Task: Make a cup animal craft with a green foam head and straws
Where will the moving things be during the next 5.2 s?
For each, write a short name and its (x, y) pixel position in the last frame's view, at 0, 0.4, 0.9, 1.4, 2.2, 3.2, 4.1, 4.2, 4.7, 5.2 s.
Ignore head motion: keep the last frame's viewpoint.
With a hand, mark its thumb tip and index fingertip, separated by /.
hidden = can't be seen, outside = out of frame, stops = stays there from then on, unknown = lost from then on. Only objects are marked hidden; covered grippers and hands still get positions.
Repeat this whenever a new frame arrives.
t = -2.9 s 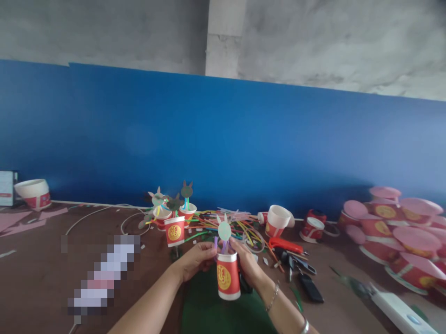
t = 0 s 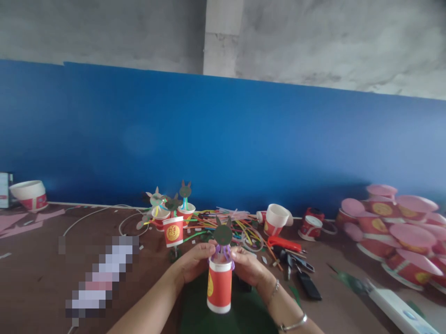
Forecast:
red paper cup with green foam head and purple straws: (220, 283) (221, 287) (217, 266) (210, 266) (210, 259) (212, 262) (207, 253) (207, 253) (206, 249) (213, 257)
left hand: (218, 249)/(222, 257) (220, 255)/(216, 263) (218, 243)/(218, 243) (216, 238)/(217, 236) (211, 235)/(214, 231) (214, 245)/(218, 239) (216, 240)/(216, 242) (216, 240)/(216, 242) (212, 241)/(217, 235) (221, 255)/(229, 239)
right hand: (232, 255)/(223, 261) (228, 261)/(227, 264) (224, 243)/(220, 250) (223, 241)/(220, 249) (224, 240)/(221, 248) (222, 243)/(216, 247) (239, 272)/(234, 276) (239, 297)/(229, 293) (232, 297)/(224, 299) (231, 247)/(227, 238)

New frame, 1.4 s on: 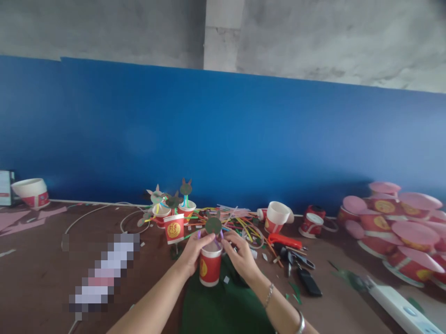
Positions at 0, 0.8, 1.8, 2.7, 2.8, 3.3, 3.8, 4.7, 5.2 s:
red paper cup with green foam head and purple straws: (210, 263) (211, 256) (212, 259) (208, 250) (208, 250) (207, 246) (213, 254) (210, 247) (206, 243)
left hand: (216, 235)/(217, 233) (212, 232)/(215, 229) (214, 242)/(218, 236) (216, 238)/(217, 239) (217, 238)/(217, 239) (212, 239)/(218, 233) (222, 252)/(229, 236) (220, 245)/(222, 235) (217, 248)/(224, 242)
right hand: (223, 239)/(221, 246) (225, 238)/(222, 245) (223, 240)/(217, 245) (240, 269)/(235, 273) (239, 294)/(230, 289) (233, 293)/(225, 295) (232, 244)/(228, 236) (258, 244)/(253, 247) (254, 242)/(252, 247)

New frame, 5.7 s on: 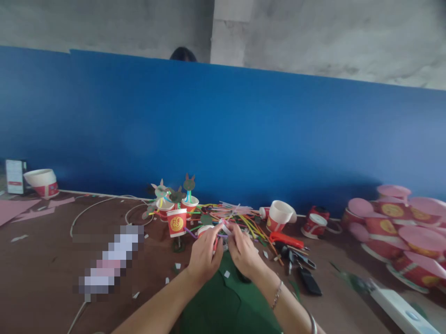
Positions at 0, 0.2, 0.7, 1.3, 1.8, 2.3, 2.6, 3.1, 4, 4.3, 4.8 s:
white tape roll: (226, 226) (227, 223) (224, 226) (222, 230) (243, 222) (249, 231) stops
left hand: (220, 241)/(226, 228) (221, 241)/(227, 227) (219, 237)/(221, 240) (220, 239)/(221, 243) (212, 233)/(216, 235) (210, 232)/(218, 237) (211, 233)/(220, 241) (203, 227)/(207, 211) (215, 233)/(218, 236) stops
right hand: (232, 236)/(225, 229) (230, 236)/(223, 228) (227, 240)/(221, 240) (228, 241)/(223, 243) (245, 228)/(241, 229) (230, 239)/(227, 234) (226, 240)/(224, 242) (226, 245)/(224, 240) (232, 235)/(232, 235) (230, 234)/(229, 237) (228, 236)/(228, 240)

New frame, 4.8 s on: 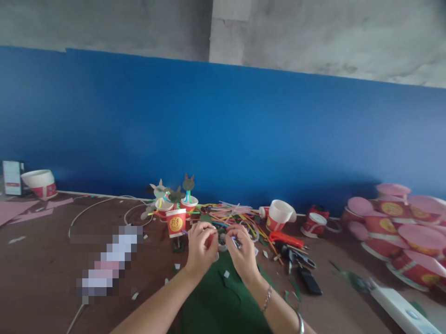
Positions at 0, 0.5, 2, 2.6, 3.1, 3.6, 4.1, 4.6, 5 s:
left hand: (215, 235)/(218, 236) (216, 235)/(219, 236) (217, 236)/(220, 239) (220, 235)/(221, 246) (218, 237)/(220, 241) (217, 234)/(218, 238) (218, 236)/(221, 239) (218, 237)/(221, 240) (214, 234)/(217, 237)
right hand: (228, 236)/(227, 240) (229, 235)/(228, 240) (228, 233)/(226, 240) (226, 236)/(224, 242) (228, 234)/(227, 243) (225, 237)/(223, 239) (226, 236)/(221, 240) (227, 236)/(223, 241) (243, 230)/(242, 240)

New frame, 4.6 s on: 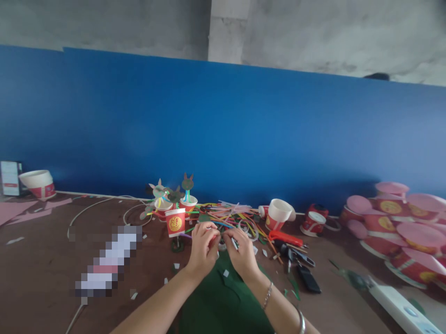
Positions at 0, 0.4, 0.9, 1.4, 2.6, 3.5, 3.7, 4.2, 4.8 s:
red paper cup with green foam head and purple straws: (210, 242) (210, 242) (210, 242) (211, 242) (210, 240) (218, 263) (219, 263) (218, 262) (217, 256)
small gray stapler: (254, 250) (247, 244) (241, 239) (228, 239) (238, 242) hidden hidden hidden hidden
left hand: (218, 237)/(221, 239) (214, 233)/(216, 236) (212, 233)/(215, 234) (215, 235)/(217, 235) (212, 235)/(215, 235) (215, 238)/(218, 239) (216, 238)/(220, 241) (214, 235)/(216, 232) (210, 229)/(212, 230)
right hand: (226, 235)/(222, 240) (243, 230)/(241, 239) (242, 240)/(243, 237) (224, 237)/(225, 237) (233, 236)/(231, 246) (226, 229)/(226, 235) (223, 231)/(222, 235) (224, 232)/(223, 234) (225, 231)/(227, 231)

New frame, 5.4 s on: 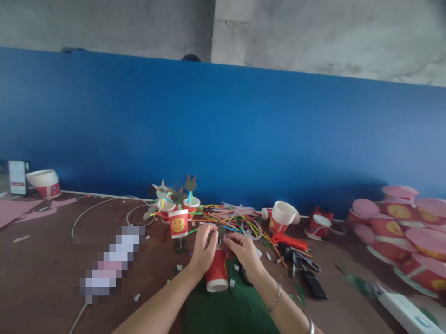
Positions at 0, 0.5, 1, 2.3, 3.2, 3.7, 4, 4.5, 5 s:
red paper cup with green foam head and purple straws: (217, 270) (215, 272) (215, 272) (226, 275) (228, 236) (223, 238) stops
left hand: (215, 232)/(218, 233) (216, 233)/(218, 237) (215, 232)/(218, 237) (220, 236)/(221, 236) (229, 243)/(225, 233) (226, 248)/(221, 228) stops
right hand: (222, 237)/(222, 241) (221, 240)/(220, 244) (222, 241)/(222, 245) (233, 230)/(235, 242) (251, 225)/(250, 227) (242, 229)/(244, 237) (243, 228)/(241, 233) (242, 229)/(242, 225) (241, 228)/(244, 240)

